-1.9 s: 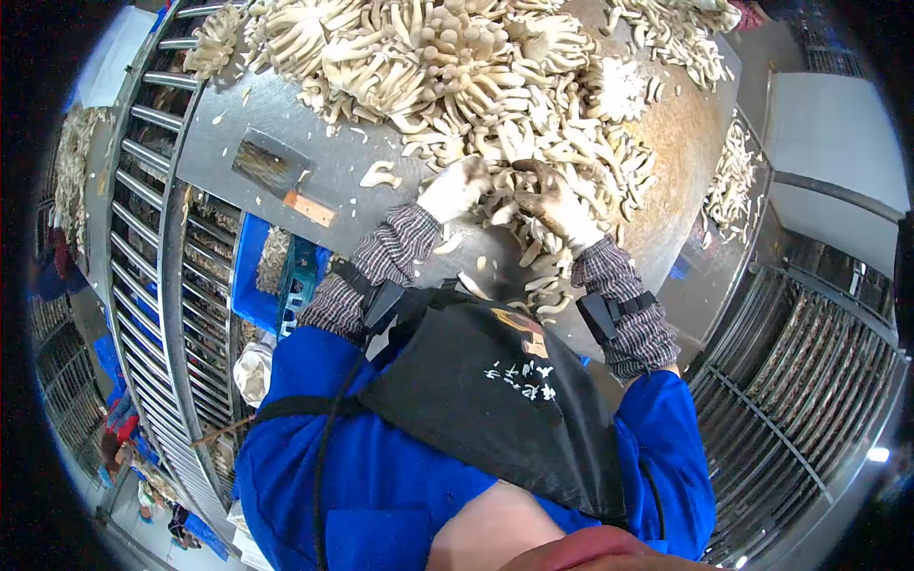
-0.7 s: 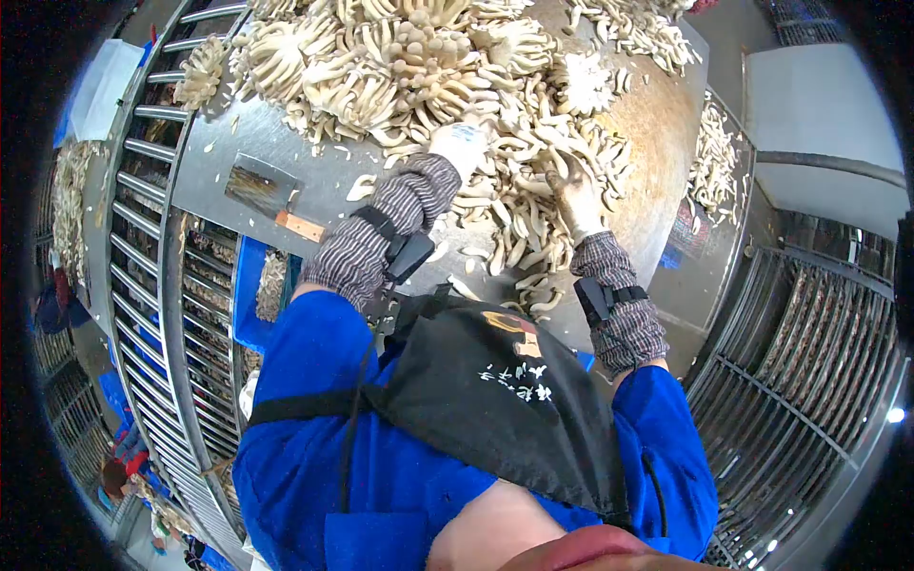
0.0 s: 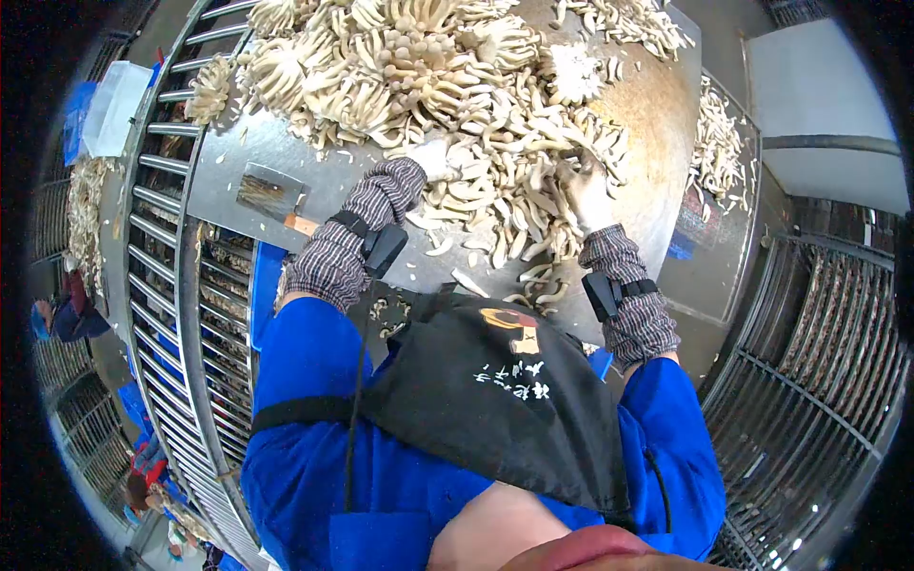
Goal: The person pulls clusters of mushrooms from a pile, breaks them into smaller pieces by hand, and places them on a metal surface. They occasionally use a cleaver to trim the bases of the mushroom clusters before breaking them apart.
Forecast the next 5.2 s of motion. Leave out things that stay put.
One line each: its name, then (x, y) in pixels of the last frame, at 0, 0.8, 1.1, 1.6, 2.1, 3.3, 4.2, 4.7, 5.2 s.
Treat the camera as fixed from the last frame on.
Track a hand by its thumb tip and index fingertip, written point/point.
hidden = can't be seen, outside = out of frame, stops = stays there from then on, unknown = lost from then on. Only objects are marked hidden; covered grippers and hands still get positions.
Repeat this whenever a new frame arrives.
left hand: (458, 172)/(452, 141) (442, 173)/(427, 137) (397, 195)/(381, 178) (439, 181)/(443, 165) (367, 228)/(359, 205) (460, 145)/(463, 147) (427, 160)/(426, 149) (511, 168)/(495, 132) (488, 138)/(488, 129)
right hand: (562, 165)/(571, 151) (537, 178)/(535, 175) (648, 290)/(644, 294) (624, 289)/(634, 282) (488, 165)/(498, 151) (483, 146)/(491, 131) (554, 139)/(564, 123) (555, 149)/(556, 135) (547, 127)/(555, 130)

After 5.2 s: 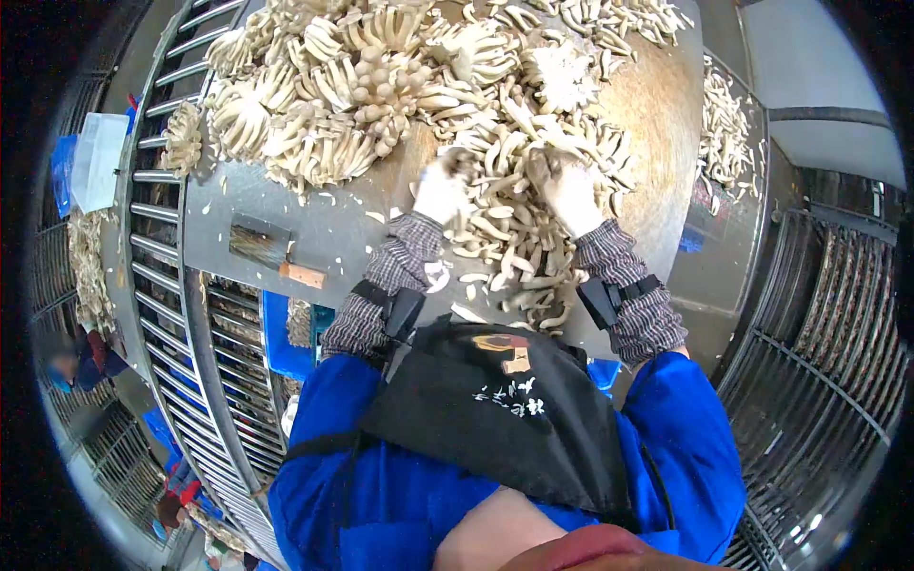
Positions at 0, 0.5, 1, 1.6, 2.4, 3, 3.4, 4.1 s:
mushroom cluster with white cut base: (561, 76) (561, 76) (561, 76) (561, 76) (561, 76) (573, 83) (561, 84) (438, 120)
small mushroom clump: hidden (455, 102) (502, 167) (516, 194) hidden hidden hidden hidden
left hand: (471, 170)/(472, 158) (474, 120)/(464, 104) (490, 149)/(506, 144) (521, 200)/(507, 172) (565, 165)/(549, 127) (600, 71)/(576, 33) (591, 96)/(558, 47) (446, 141)/(470, 134)
right hand: (535, 156)/(544, 155) (517, 245)/(520, 207) (522, 199)/(547, 158) (536, 225)/(542, 194) (587, 152)/(581, 139) (679, 272)/(672, 273) (652, 269)/(660, 259) (517, 177)/(525, 154)

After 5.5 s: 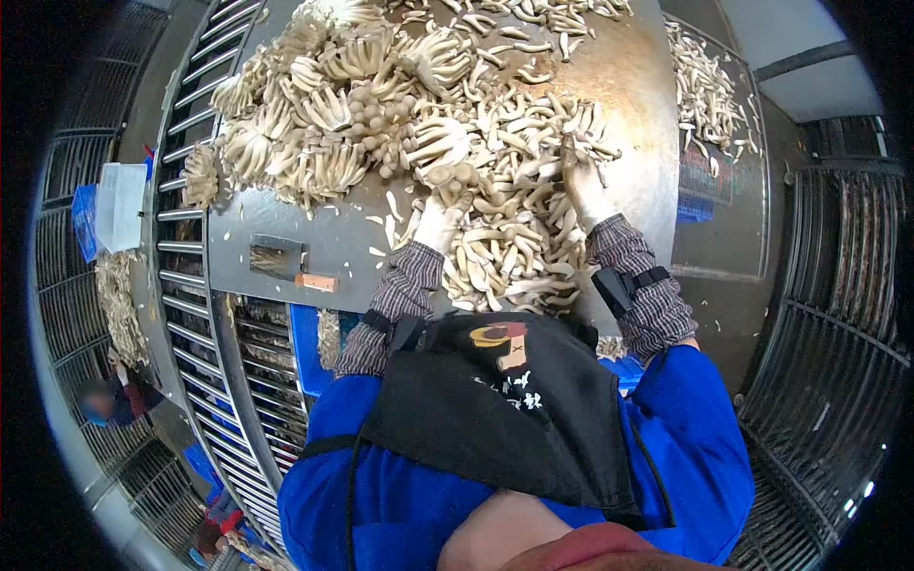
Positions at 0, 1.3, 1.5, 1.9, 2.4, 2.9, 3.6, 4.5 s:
mushroom cluster with white cut base: (440, 148) (438, 145) (438, 145) (438, 145) (438, 145) (437, 152) (441, 172) (425, 186)
left hand: (469, 196)/(460, 174) (415, 211)/(406, 205) (428, 214)/(418, 219) (434, 209)/(431, 197) (382, 213)/(380, 218) (412, 203)/(420, 199) (442, 177)/(445, 169) (434, 206)/(423, 182)
right hand: (557, 158)/(559, 147) (483, 212)/(491, 208) (482, 213)/(487, 207) (461, 211)/(467, 192) (488, 155)/(487, 149) (471, 153)/(475, 134) (469, 174)/(476, 149) (469, 205)/(473, 184)

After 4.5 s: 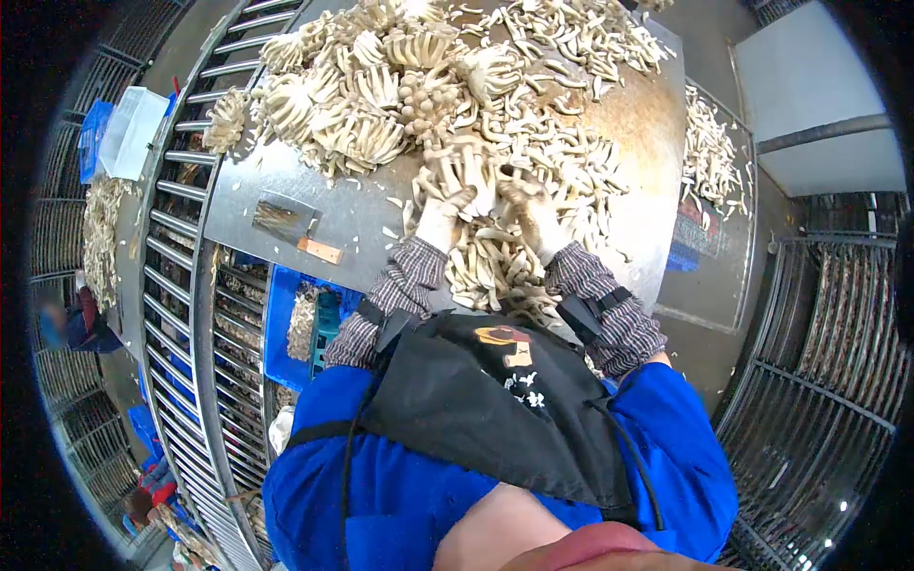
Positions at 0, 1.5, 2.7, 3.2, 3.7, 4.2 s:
mushroom cluster with white cut base: (463, 174) (446, 176) (452, 176) (498, 205) (515, 224) (519, 227)
left hand: (470, 192)/(462, 170) (457, 180)/(469, 171) (469, 187)/(477, 175) (491, 212)/(502, 201) (497, 237)/(505, 207) (519, 226)/(529, 229)
right hand: (503, 197)/(507, 182) (495, 195)/(496, 185) (536, 237)/(538, 199) (546, 221)/(533, 220) (555, 239)/(555, 219) (650, 368)/(646, 371)

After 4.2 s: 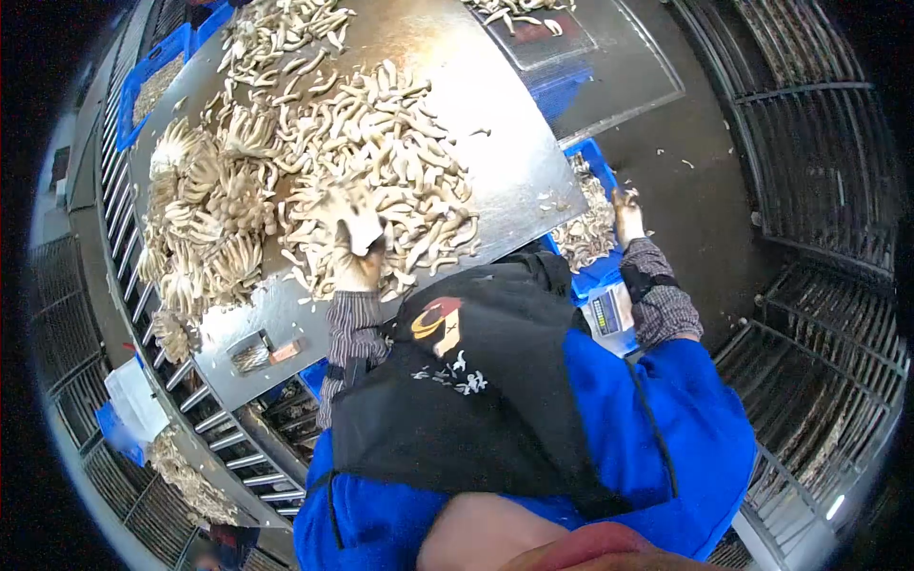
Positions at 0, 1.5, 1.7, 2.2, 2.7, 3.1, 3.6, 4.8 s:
mushroom cluster with white cut base: (353, 217) (302, 218) (342, 207) (319, 232) (296, 240) (307, 232) hidden hidden
left hand: (337, 225)/(354, 213) (322, 212)/(317, 203) (334, 210)/(323, 199) (308, 219)/(314, 209) (309, 229)/(311, 221) (315, 220)/(318, 213) (311, 218)/(308, 208) (312, 246)/(306, 236)
right hand: (613, 197)/(614, 202) (367, 161)/(366, 170) (355, 186)/(347, 188) (357, 185)/(346, 180) (345, 201)/(341, 192) (352, 162)/(351, 159) (350, 160)/(352, 140) (332, 203)/(344, 191)

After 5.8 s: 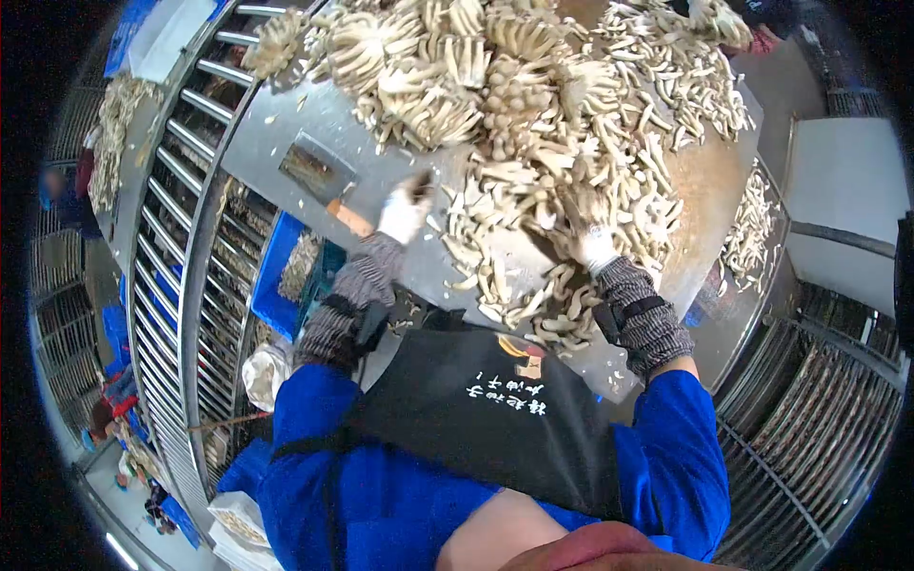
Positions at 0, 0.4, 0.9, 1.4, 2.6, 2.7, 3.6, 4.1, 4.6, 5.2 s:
mushroom cluster with round brown caps: (517, 100) (514, 86) (537, 233) (530, 294) stops
left hand: (428, 193)/(422, 174) (519, 113)/(500, 94) (531, 197)/(537, 194) (593, 258)/(589, 230) (526, 200)/(525, 201) (521, 190)/(527, 198) (520, 189)/(517, 180) (533, 255)/(536, 219) (544, 227)/(530, 214) (505, 122)/(507, 102)
right hand: (557, 236)/(564, 199) (533, 100)/(545, 81) (577, 238)/(576, 223) (579, 269)/(582, 254) (618, 244)/(625, 240) (633, 241)/(635, 240) (620, 186)/(632, 173) (564, 221)/(567, 216) (550, 251)/(552, 230) (580, 139)/(594, 126)

